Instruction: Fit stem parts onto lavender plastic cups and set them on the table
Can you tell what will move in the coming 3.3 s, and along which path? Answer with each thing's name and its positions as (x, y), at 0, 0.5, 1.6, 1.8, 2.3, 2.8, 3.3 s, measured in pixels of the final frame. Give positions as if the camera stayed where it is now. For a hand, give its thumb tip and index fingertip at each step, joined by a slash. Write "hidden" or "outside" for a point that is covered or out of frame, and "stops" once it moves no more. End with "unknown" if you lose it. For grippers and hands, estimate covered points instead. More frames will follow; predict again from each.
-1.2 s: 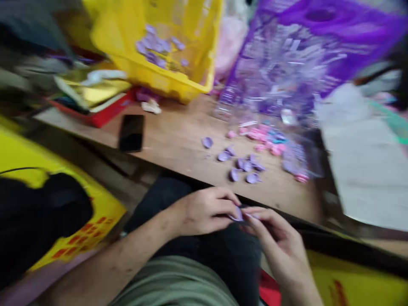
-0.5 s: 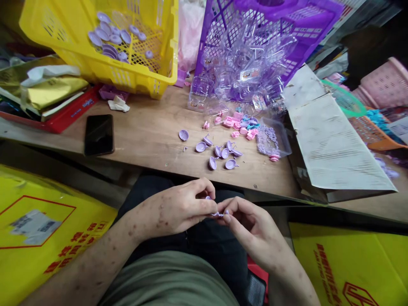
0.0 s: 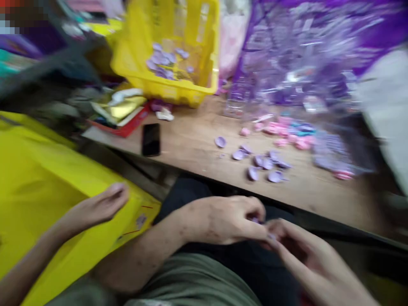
lavender plastic cup with stem: (257, 223) hidden (269, 214) (266, 207) (286, 172) (284, 168) (284, 168)
right hand: (266, 241)/(268, 249) (258, 248)/(266, 265) (263, 221)/(263, 235) (260, 210)/(257, 220) (286, 179)/(280, 178) (336, 152)/(334, 151) (337, 150)/(335, 154)

